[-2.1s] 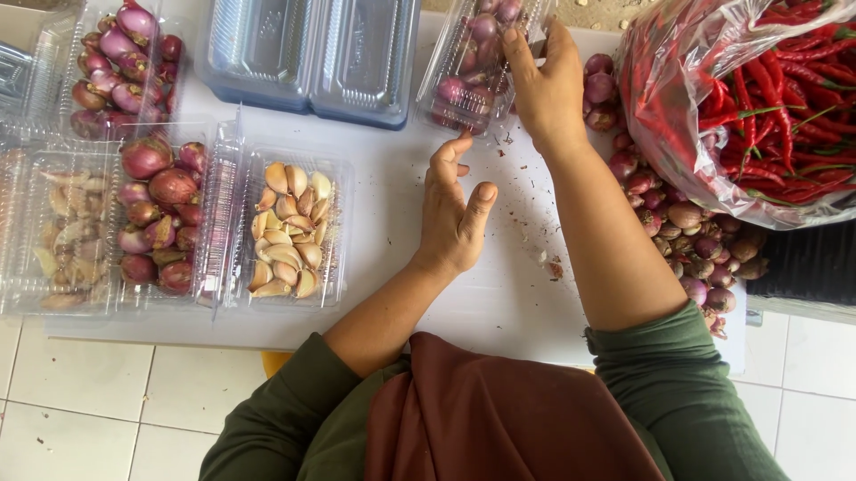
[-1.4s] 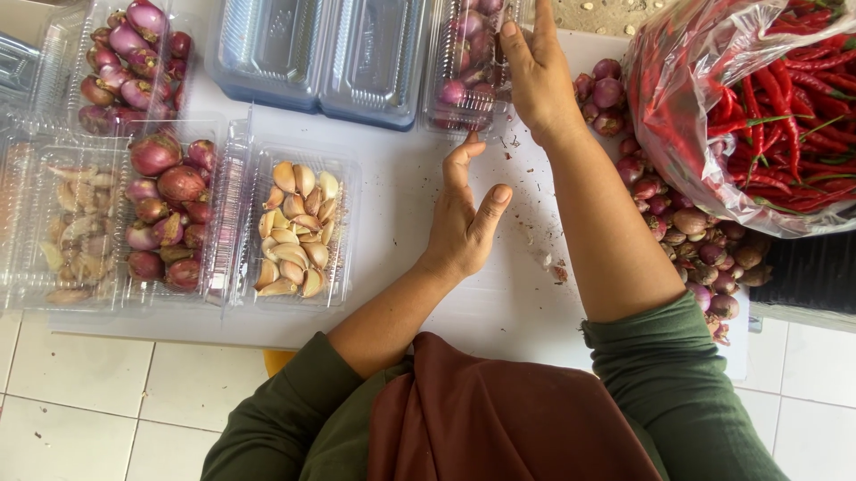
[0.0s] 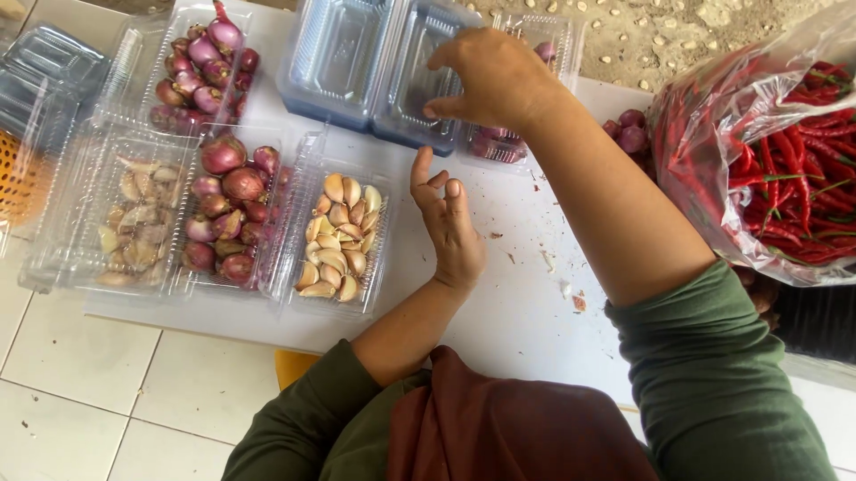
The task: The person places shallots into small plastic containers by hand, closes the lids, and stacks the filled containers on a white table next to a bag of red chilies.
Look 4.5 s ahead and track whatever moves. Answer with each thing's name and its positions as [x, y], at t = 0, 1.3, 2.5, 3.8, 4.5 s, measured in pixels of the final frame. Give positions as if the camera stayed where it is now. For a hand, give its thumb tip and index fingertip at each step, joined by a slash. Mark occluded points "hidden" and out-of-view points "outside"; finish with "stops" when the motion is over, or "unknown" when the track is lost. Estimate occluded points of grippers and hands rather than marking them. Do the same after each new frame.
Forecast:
stack of empty plastic containers: [381, 69] [381, 64] [380, 49] [537, 141] [558, 305]
left hand: [448, 184]/[427, 153] [430, 163]/[403, 148] [455, 176]/[411, 145] [493, 238]/[494, 239] [473, 335]/[455, 277]
right hand: [428, 115]/[433, 68] [436, 42]/[433, 12] [454, 10]/outside [651, 160]/[662, 134] [633, 289]/[618, 243]

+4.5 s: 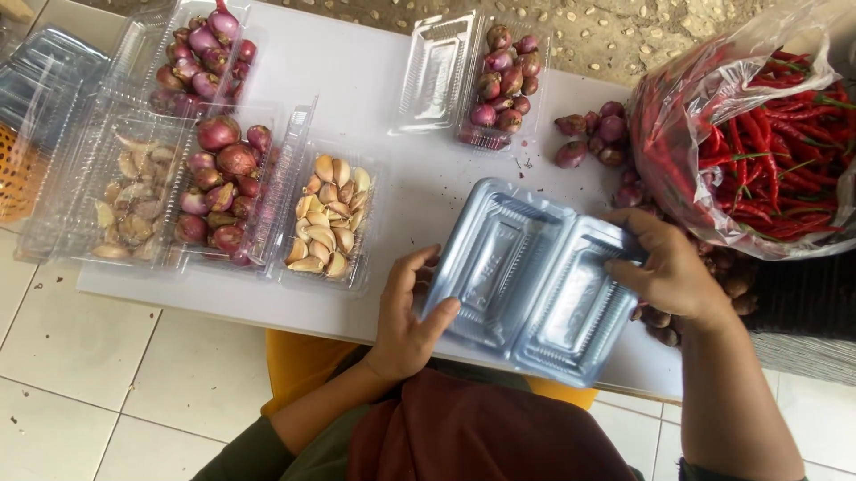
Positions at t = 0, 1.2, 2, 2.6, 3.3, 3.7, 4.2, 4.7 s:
clear plastic container of shallots: [503, 86] [500, 80] [489, 59] [474, 86] [497, 76] [494, 75] [495, 77] [481, 76]
left hand: [452, 301]/[437, 249] [417, 246]/[429, 197] [437, 258]/[433, 204] [456, 251]/[445, 188] [504, 198]/[459, 135] [506, 186]/[456, 121] [507, 193]/[459, 131] [497, 202]/[455, 145]
right hand: [610, 267]/[596, 223] [525, 101]/[520, 88] [362, 108]/[372, 110] [387, 73]/[415, 53] [542, 84]/[545, 48] [517, 97]/[540, 62] [525, 101]/[548, 60] [504, 103]/[532, 43]

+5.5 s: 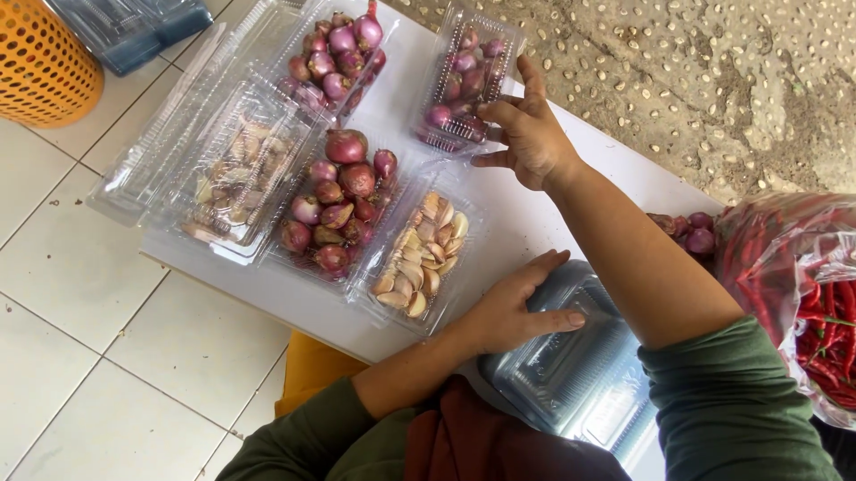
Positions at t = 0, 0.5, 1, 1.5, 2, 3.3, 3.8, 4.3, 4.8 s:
clear plastic container of shallots: [465, 83] [445, 84] [433, 89] [430, 92] [426, 100] stops
stack of empty plastic containers: [582, 361] [582, 361] [582, 361] [582, 361] [582, 361] [586, 363] [585, 370] [623, 408] [582, 351]
left hand: [576, 318]/[566, 253] [575, 319]/[564, 252] [575, 319]/[570, 252] [576, 319]/[576, 253] [576, 318]/[564, 253] [571, 318]/[576, 261] [578, 356]/[580, 295] [598, 394]/[607, 328] [560, 356]/[575, 306]
right hand: [483, 109]/[519, 61] [457, 110]/[493, 64] [443, 119]/[484, 71] [438, 117]/[485, 75] [513, 79]/[517, 73] [650, 431]/[714, 389] [656, 449]/[708, 411] outside/[765, 460] [716, 462]/[801, 472]

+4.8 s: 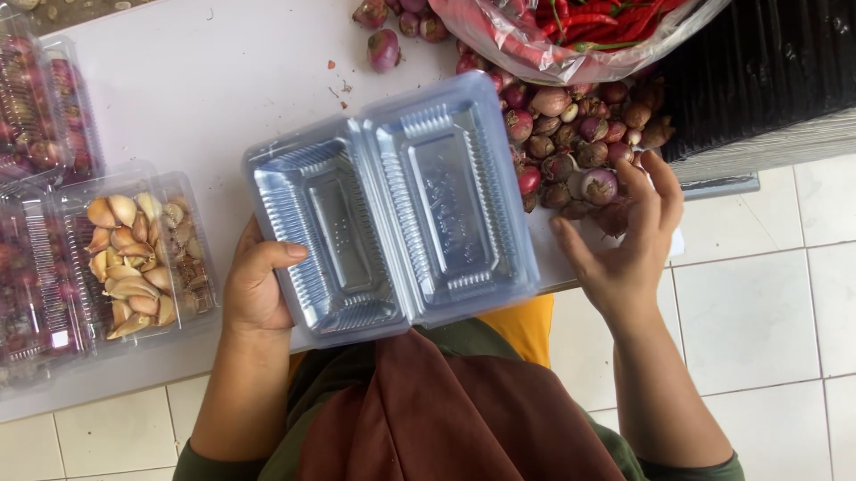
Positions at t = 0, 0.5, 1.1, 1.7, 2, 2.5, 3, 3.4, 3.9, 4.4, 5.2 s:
stack of empty plastic containers: [392, 214] [358, 220] [341, 193] [356, 202] [403, 218] [576, 253] [591, 258] [589, 251] [588, 255] [592, 259] [583, 258]
single clear clamshell container: hidden hidden hidden hidden hidden hidden hidden hidden hidden [724, 249] [641, 237]
pile of loose shallots: [568, 136] [536, 124] [514, 103] [517, 115] [487, 111] stops
left hand: [305, 255]/[298, 193] [273, 263]/[264, 209] [263, 245]/[248, 194] [281, 248]/[260, 194] [319, 256]/[301, 188] [482, 281]/[463, 179] [529, 272]/[515, 209] [522, 266]/[483, 167] [516, 264]/[480, 169] [510, 274]/[474, 169] [460, 243]/[459, 184]
right hand: [551, 220]/[623, 163] [481, 218]/[515, 150] [468, 194]/[469, 120] [495, 217]/[554, 135] [558, 217]/[562, 157] [652, 276]/[679, 209] [680, 266]/[705, 214] [686, 256]/[728, 206] [687, 241]/[717, 224] [798, 246]/[848, 218] [746, 237]/[779, 186]

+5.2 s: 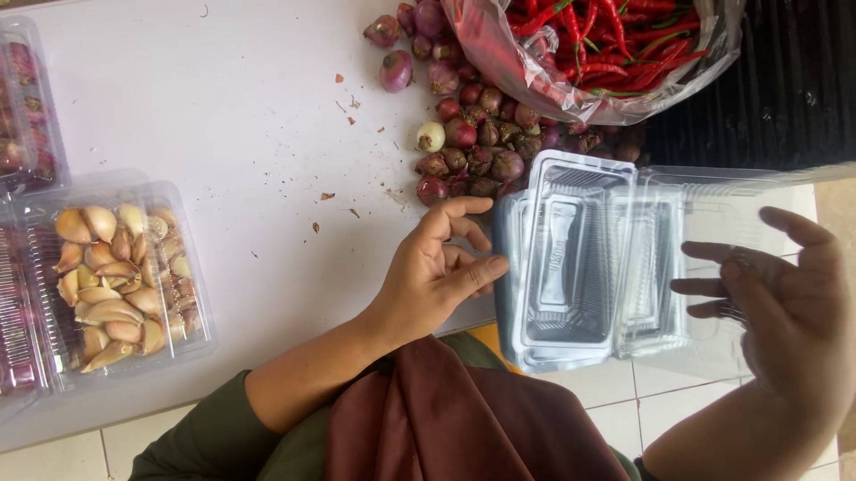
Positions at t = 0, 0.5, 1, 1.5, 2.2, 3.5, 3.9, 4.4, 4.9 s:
single clear clamshell container: [642, 261] [612, 258] [618, 256] [617, 255] [620, 258] [439, 209] [397, 118] [328, 181] [302, 187]
left hand: [499, 266]/[491, 208] [622, 302]/[609, 202] [633, 277]/[648, 220] [634, 279]/[651, 219] [609, 277]/[631, 244] [342, 203]/[349, 156] [229, 184]/[212, 164] [280, 240]/[249, 189] [274, 263]/[239, 196]
right hand: [734, 264]/[763, 223] [678, 307]/[662, 239] [628, 322]/[663, 238] [643, 308]/[661, 233] [668, 304]/[684, 229] [580, 261]/[560, 211] [493, 111]/[493, 131] [431, 129]/[416, 114] [433, 216]/[413, 163]

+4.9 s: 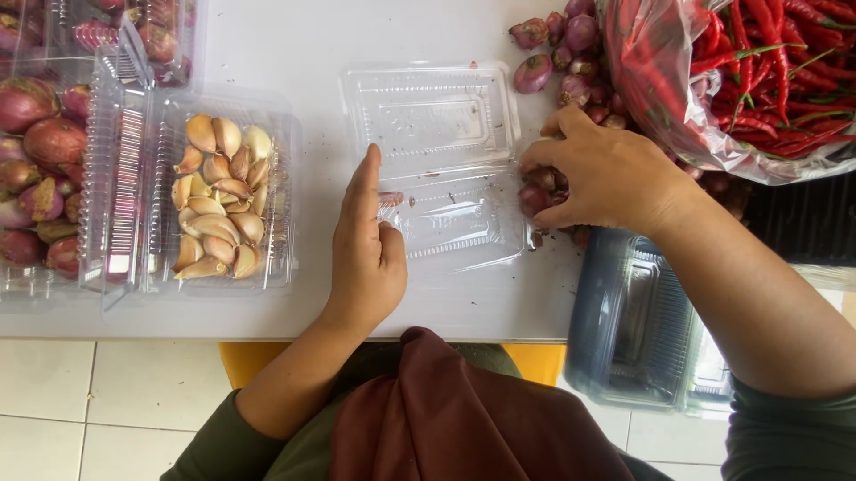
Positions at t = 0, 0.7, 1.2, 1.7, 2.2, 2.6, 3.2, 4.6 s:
single clear clamshell container: [435, 163] [433, 161] [413, 154] [441, 158] [430, 161] [428, 165] [434, 167] [427, 172]
handful of shallots: [540, 184] [542, 191] [538, 194] [489, 234] [425, 232] [415, 234] [426, 230] [414, 229]
left hand: [377, 228]/[373, 154] [374, 226]/[366, 155] [363, 223]/[344, 150] [380, 230]/[377, 160] [381, 224]/[344, 154] [379, 239]/[357, 154] [401, 236]/[412, 199] [292, 232]/[343, 151]
right hand: [538, 226]/[530, 170] [536, 235]/[526, 179] [547, 233]/[535, 193] [498, 268]/[498, 258] [451, 259]/[433, 192] [433, 266]/[413, 205] [458, 235]/[443, 221] [418, 246]/[415, 243]

